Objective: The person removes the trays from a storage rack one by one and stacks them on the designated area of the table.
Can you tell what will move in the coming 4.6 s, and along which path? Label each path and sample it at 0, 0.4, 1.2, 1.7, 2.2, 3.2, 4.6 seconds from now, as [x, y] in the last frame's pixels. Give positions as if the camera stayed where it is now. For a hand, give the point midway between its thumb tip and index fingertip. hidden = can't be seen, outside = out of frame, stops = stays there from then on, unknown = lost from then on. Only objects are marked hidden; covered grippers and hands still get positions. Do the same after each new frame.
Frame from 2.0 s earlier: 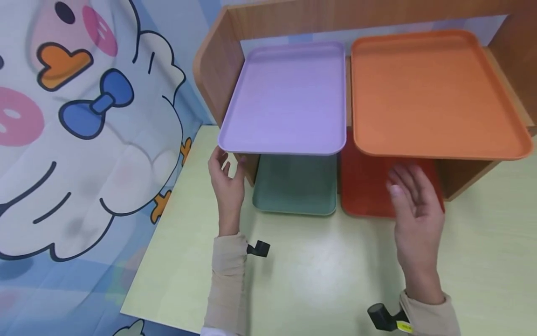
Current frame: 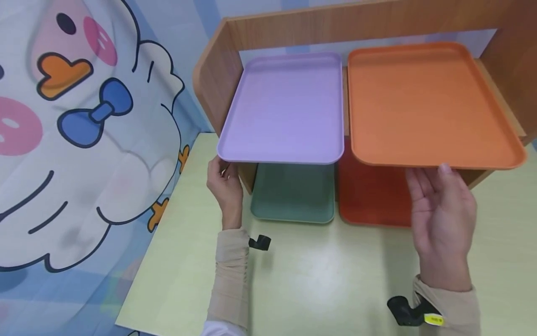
orange tray: [425, 101] [423, 101] [424, 102] [425, 106] [426, 111] [435, 114] [436, 115]
right hand: [423, 164] [420, 161] [420, 163] [423, 168] [426, 175] [438, 189] [448, 205]

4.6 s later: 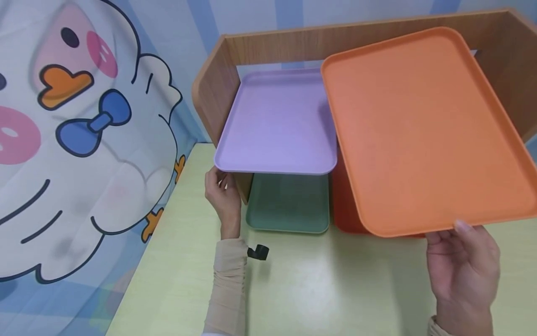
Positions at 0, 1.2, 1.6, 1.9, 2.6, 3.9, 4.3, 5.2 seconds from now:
orange tray: [422, 128] [406, 140] [398, 149] [386, 156] [372, 171] [357, 211] [351, 235] [350, 251]
right hand: [437, 213] [438, 228] [436, 232] [433, 237] [429, 245] [435, 250] [437, 249] [433, 255]

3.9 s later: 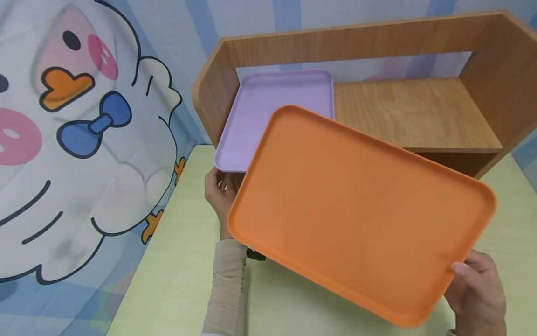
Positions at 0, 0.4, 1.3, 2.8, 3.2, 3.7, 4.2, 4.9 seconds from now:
orange tray: [356, 211] [350, 235] [349, 251] [358, 263] [358, 263] [356, 265] [348, 270] [338, 277]
right hand: [433, 249] [435, 248] [431, 254] [429, 260] [426, 260] [421, 262] [410, 265] [396, 268]

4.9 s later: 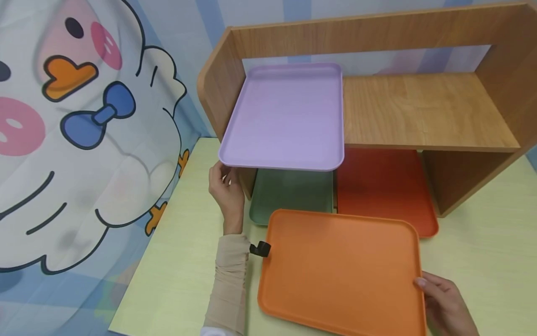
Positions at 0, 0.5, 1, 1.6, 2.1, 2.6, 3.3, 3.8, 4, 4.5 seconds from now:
orange tray: [341, 274] [335, 278] [333, 281] [333, 284] [331, 285] stops
right hand: [402, 268] [395, 271] [391, 273] [389, 276] [388, 278] [386, 280] [387, 285] [392, 284] [392, 284] [387, 285]

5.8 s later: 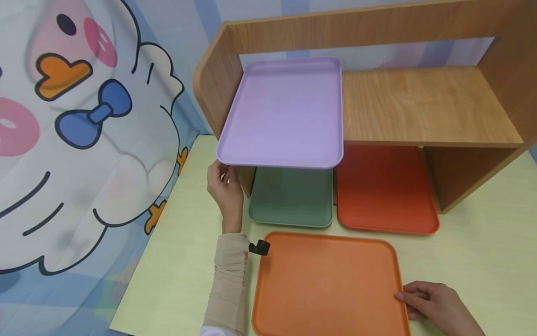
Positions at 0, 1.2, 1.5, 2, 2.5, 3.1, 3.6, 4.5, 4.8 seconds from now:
right hand: [387, 285] [399, 255] [399, 243] [398, 224] [383, 205] [362, 185] [347, 174] [319, 165] [312, 166]

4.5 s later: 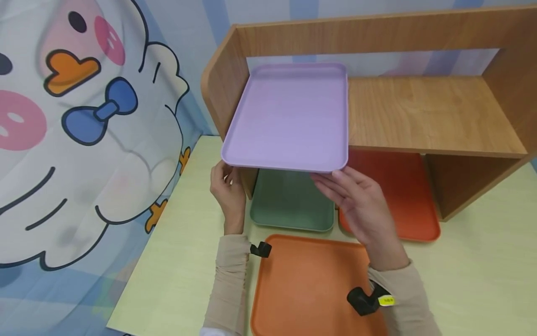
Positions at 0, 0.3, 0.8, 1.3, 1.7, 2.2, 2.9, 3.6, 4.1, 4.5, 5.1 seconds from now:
purple tray: [292, 114] [292, 114] [292, 114] [292, 115] [295, 116] [298, 121] [307, 132] [318, 141] [320, 147] [321, 166] [322, 185]
right hand: [324, 169] [316, 169] [311, 165] [310, 164] [317, 166] [326, 172] [344, 187] [364, 201] [379, 211] [389, 223] [396, 233]

